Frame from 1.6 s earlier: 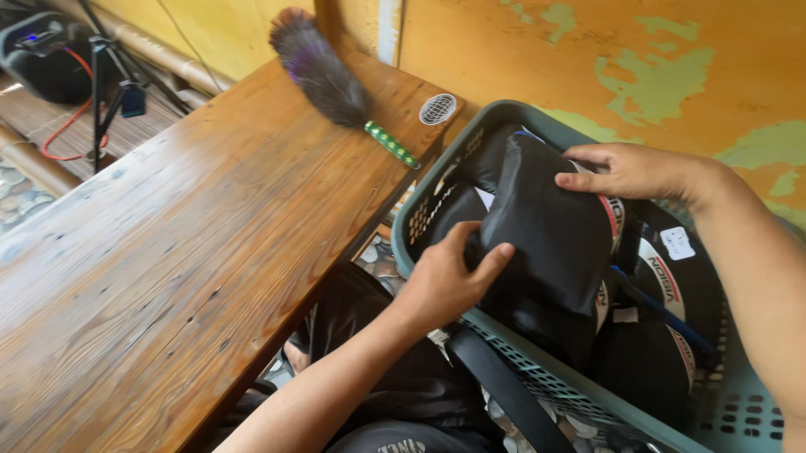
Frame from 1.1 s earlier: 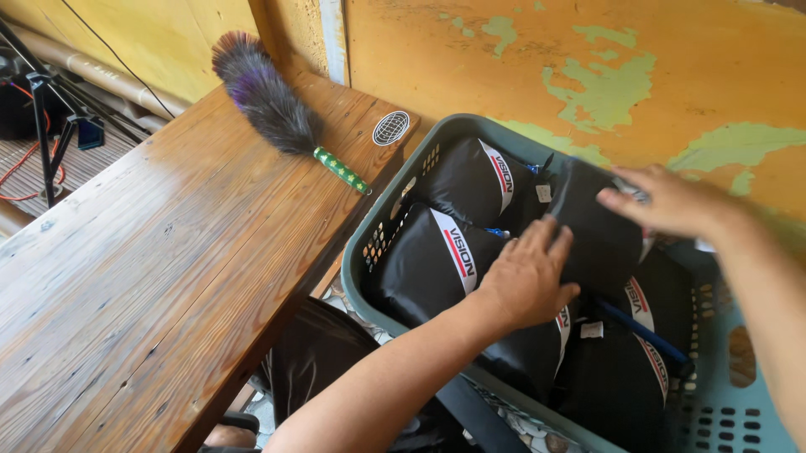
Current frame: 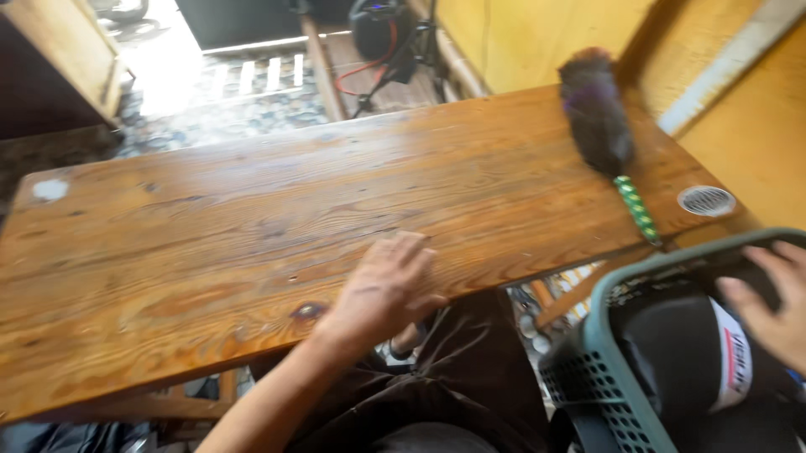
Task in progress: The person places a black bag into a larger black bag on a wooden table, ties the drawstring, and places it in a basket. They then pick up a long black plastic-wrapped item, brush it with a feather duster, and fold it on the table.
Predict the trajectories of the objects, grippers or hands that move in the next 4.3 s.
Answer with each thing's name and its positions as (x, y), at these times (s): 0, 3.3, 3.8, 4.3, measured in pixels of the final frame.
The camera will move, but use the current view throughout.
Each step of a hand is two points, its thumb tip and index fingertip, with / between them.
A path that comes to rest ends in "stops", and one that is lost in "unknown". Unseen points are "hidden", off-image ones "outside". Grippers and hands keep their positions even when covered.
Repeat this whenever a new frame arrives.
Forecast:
left hand: (452, 302)/(440, 252) (118, 299)/(87, 283) outside (7, 424)/(60, 433)

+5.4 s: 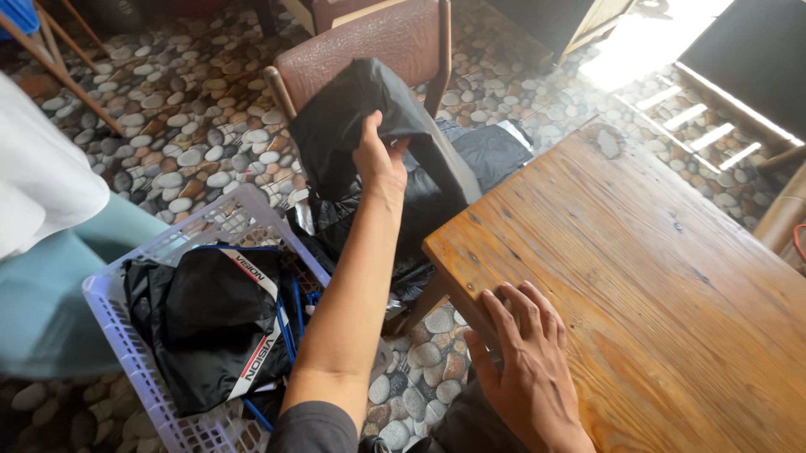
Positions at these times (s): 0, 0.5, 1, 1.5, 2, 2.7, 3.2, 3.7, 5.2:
long folded black raincoat: (397, 132) (666, 25) outside (734, 359) outside outside outside outside outside
left hand: (377, 113)/(378, 115) (567, 11)/(519, 44) outside (651, 297)/(633, 333) (732, 315)/(710, 257) (689, 288)/(667, 245) (699, 284)/(674, 239) (689, 261)/(659, 221) (667, 245)/(655, 222)
right hand: (469, 337)/(485, 294) (479, 210)/(547, 166) outside outside outside outside outside outside outside

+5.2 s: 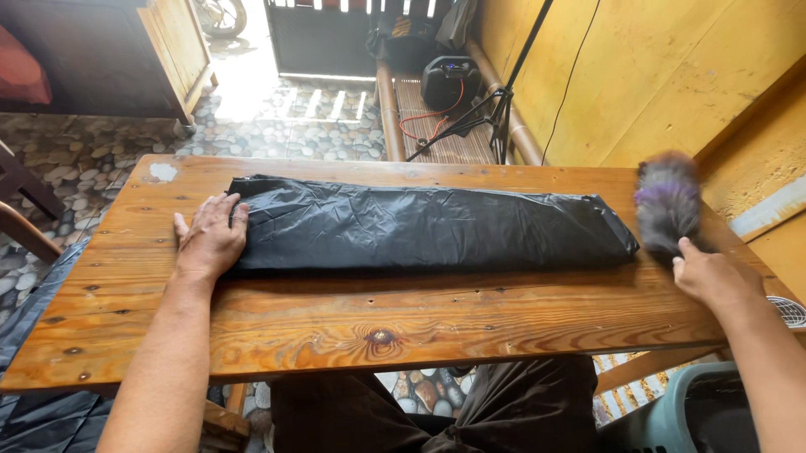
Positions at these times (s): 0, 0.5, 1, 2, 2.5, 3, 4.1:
long folded black raincoat: (428, 228) (428, 228) (419, 230) (431, 226) (416, 230) (417, 246) (416, 230)
feather duster with green handle: (671, 224) (648, 193) stops
left hand: (245, 206)/(239, 196) (276, 204)/(240, 164) (339, 208)/(327, 181) (326, 195)/(314, 188) (309, 270)/(296, 253) (359, 311)/(386, 217) (331, 327)/(333, 250)
right hand: (677, 258)/(679, 242) (630, 230)/(643, 197) (519, 218)/(513, 189) (526, 208)/(524, 180) (577, 251)/(568, 234) (595, 292)/(548, 279) (584, 285)/(549, 237)

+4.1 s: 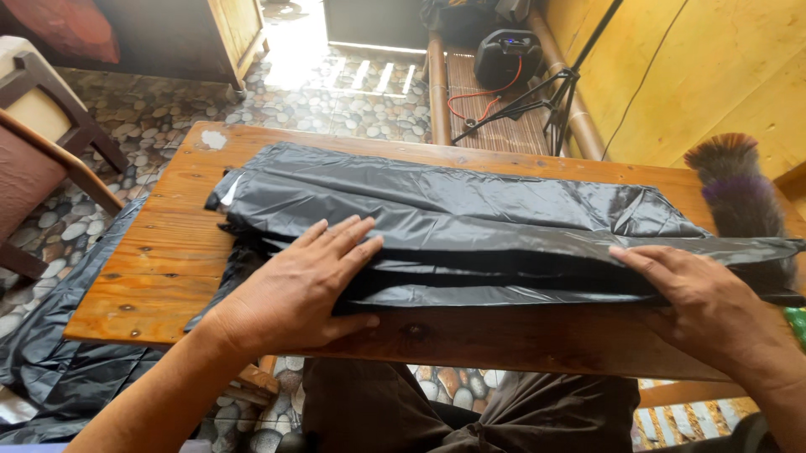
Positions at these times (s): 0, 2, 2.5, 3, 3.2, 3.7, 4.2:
long folded black raincoat: (472, 233) (469, 264) stops
feather duster with green handle: (751, 226) hidden (436, 266) (561, 270) (370, 326) (805, 274) (778, 255)
left hand: (372, 323)/(381, 244) (340, 274)/(322, 218) (325, 252)/(317, 215) (323, 251)/(313, 216) (318, 251)/(309, 215) (315, 252)/(310, 217) (216, 293)/(259, 264)

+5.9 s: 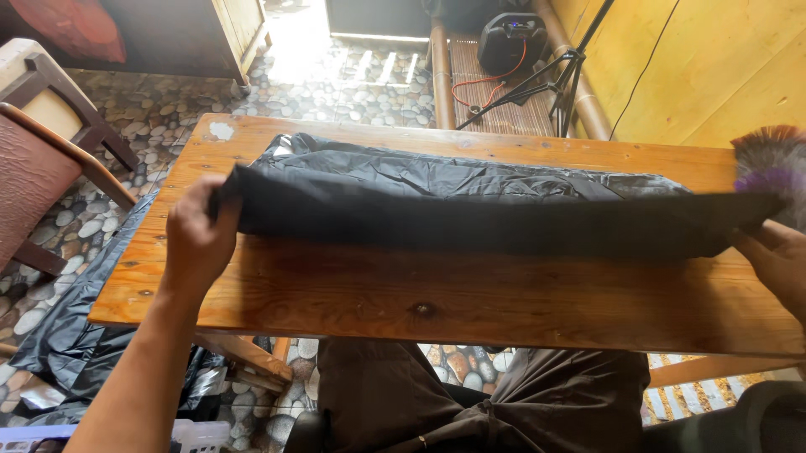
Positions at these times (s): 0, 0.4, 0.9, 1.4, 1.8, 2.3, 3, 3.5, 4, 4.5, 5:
long folded black raincoat: (479, 208) (478, 196) (475, 215) (474, 235) (497, 119) (489, 204) stops
feather duster with green handle: (778, 176) (778, 176) (778, 176) (778, 176) (778, 176) (778, 176) (778, 176) (769, 219) (349, 246) (400, 263) (710, 261)
left hand: (234, 194)/(237, 198) (285, 127)/(264, 140) (313, 171)/(301, 177) (275, 192)/(283, 185) (260, 143)/(265, 125) (339, 217)/(345, 171) (374, 203)/(355, 169) (306, 184)/(290, 166) (286, 189)/(275, 170) (309, 187)/(279, 166) (307, 188)/(279, 168)
right hand: (726, 229)/(722, 228) (689, 192)/(716, 195) (663, 219)/(662, 212) (689, 232)/(682, 230) (735, 178)/(755, 154) (700, 203)/(719, 171) (718, 227)/(749, 212) (739, 241)/(760, 248) (436, 326)/(428, 278) (461, 356)/(447, 316) (605, 313)/(591, 309)

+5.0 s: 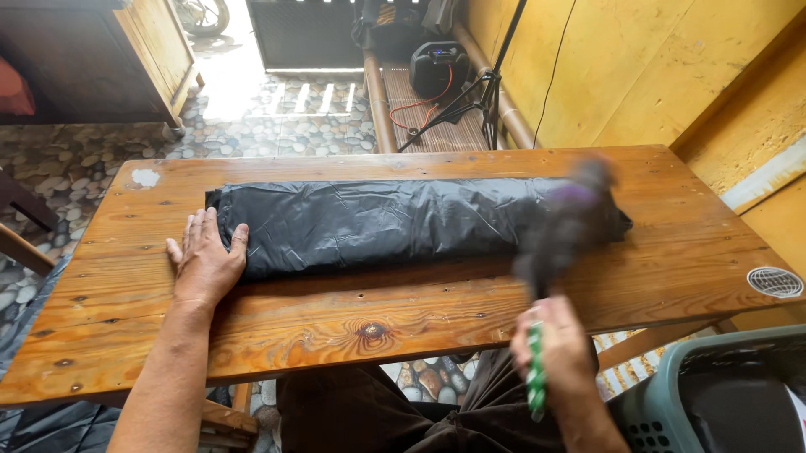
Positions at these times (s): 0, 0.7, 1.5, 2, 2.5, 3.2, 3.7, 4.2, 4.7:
long folded black raincoat: (416, 223) (416, 223) (416, 223) (416, 223) (416, 223) (416, 223) (421, 218) (418, 205) (415, 213)
feather duster with green handle: (558, 252) (341, 296) (593, 249) (369, 279) (500, 238) (669, 254) (752, 256) (480, 315) (494, 292)
left hand: (244, 227)/(212, 210) (226, 217)/(209, 209) (250, 226)/(229, 207) (217, 212)/(201, 199) (242, 226)/(201, 215) (418, 274)/(424, 219) (442, 207)/(435, 218) (452, 160)/(438, 167) (452, 166)/(438, 173)
right hand: (539, 309)/(527, 307) (416, 366)/(404, 328) (600, 284)/(588, 297) (419, 333)/(405, 302) (536, 272)/(523, 268) (613, 289)/(602, 291) (627, 314)/(620, 324) (494, 388)/(483, 364) (492, 367)/(487, 344)

